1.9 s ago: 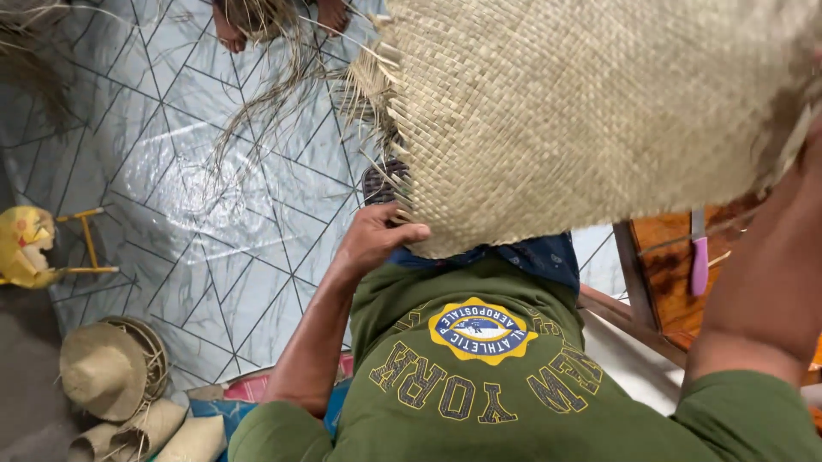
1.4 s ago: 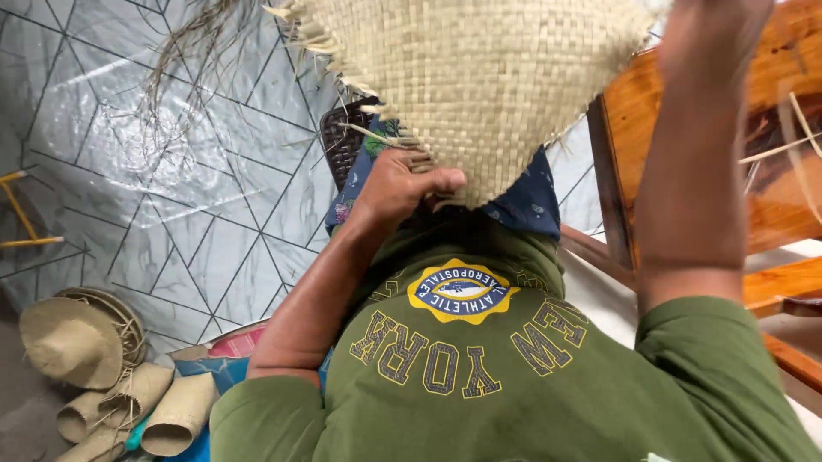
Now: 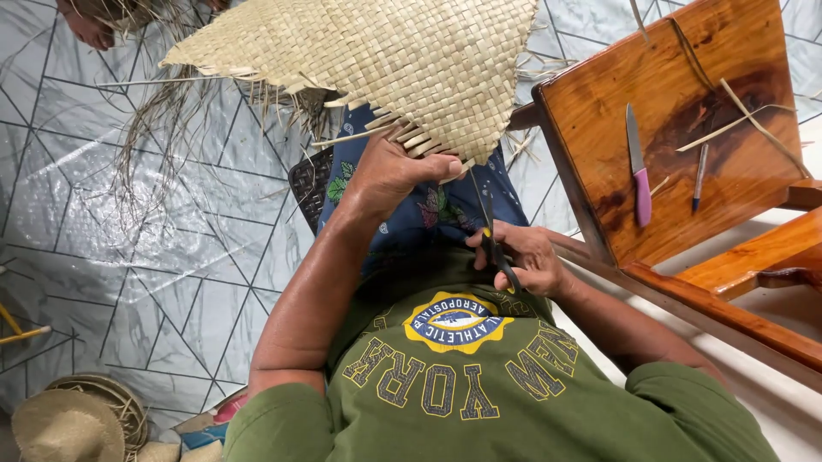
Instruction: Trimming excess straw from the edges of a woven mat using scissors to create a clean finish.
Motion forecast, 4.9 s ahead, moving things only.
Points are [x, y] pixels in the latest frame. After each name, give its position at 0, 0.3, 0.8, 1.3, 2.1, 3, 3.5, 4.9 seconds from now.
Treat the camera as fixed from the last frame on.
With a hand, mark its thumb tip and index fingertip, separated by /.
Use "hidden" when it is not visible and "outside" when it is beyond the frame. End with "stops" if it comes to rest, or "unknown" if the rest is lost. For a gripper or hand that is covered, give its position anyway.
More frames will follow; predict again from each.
woven straw mat: [392, 45] [390, 43] [394, 46] [397, 48] [397, 48] [424, 51] [430, 57] [424, 72]
black and yellow scissors: [488, 234] [493, 230] [490, 218] [485, 210] [489, 209] [525, 151] [443, 170] [578, 131]
left hand: [457, 172]/[449, 137] [446, 168]/[438, 126] [445, 166]/[437, 126] [442, 168]/[441, 136] [443, 170]/[438, 139] [505, 204]/[497, 188] [492, 213]/[499, 194] [518, 207]/[513, 221]
right hand: [495, 288]/[473, 246] [509, 282]/[491, 249] [502, 262]/[492, 237] [497, 250]/[484, 226] [503, 242]/[494, 219] [520, 233]/[479, 163] [441, 233]/[421, 178] [517, 171]/[529, 126]

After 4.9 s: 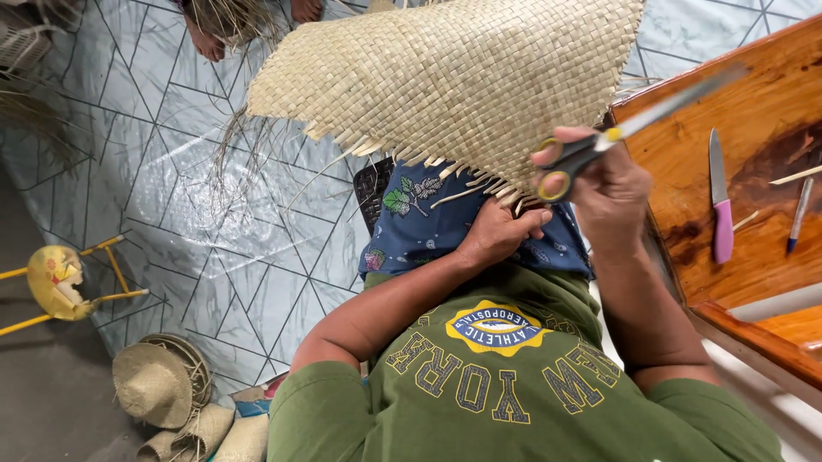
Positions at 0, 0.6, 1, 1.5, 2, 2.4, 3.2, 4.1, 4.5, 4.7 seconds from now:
woven straw mat: [465, 80] [433, 81] [443, 76] [450, 107] [439, 106] stops
black and yellow scissors: [611, 136] [521, 113] [693, 105] [556, 199] [521, 184] [518, 175] [515, 154] stops
left hand: [552, 212]/[546, 226] [239, 27]/[244, 54] [342, 123]/[329, 107] [460, 191]/[476, 201] [443, 190]/[451, 205] stops
right hand: [547, 174]/[562, 131] [493, 164]/[496, 127] [610, 149]/[627, 108] [550, 243]/[543, 210] [527, 230]/[517, 209] [517, 218]/[509, 194] [514, 198]/[506, 178] [512, 196]/[506, 177] [509, 194]/[504, 174] [508, 194]/[502, 171]

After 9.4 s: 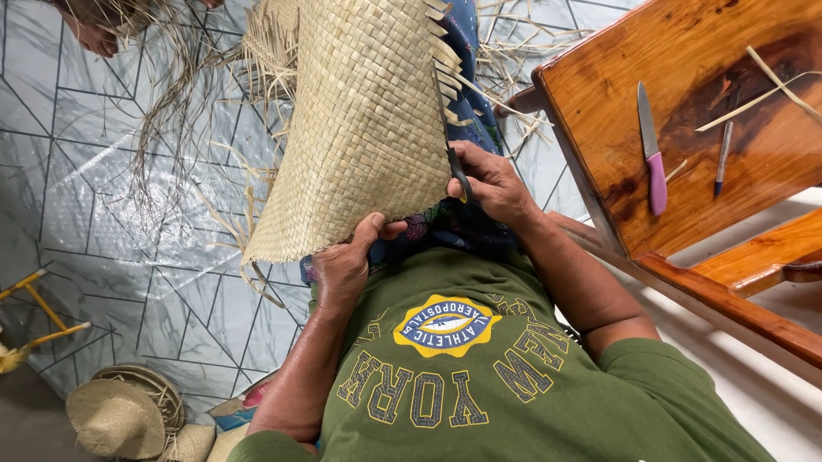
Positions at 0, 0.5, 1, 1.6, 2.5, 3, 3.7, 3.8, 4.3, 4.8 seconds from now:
woven straw mat: [361, 118] [361, 108] [365, 105] stops
black and yellow scissors: [446, 132] [443, 127] [443, 125] [442, 121] [443, 121] [441, 120] [438, 118] [438, 118] stops
right hand: [445, 187]/[435, 160] [445, 185]/[434, 157] [447, 189]/[436, 156] [443, 183]/[433, 150] [445, 182]/[434, 146] [442, 179]/[432, 144] [439, 176]/[431, 148] [439, 176]/[431, 147] [442, 178]/[432, 144] [441, 177]/[432, 136]

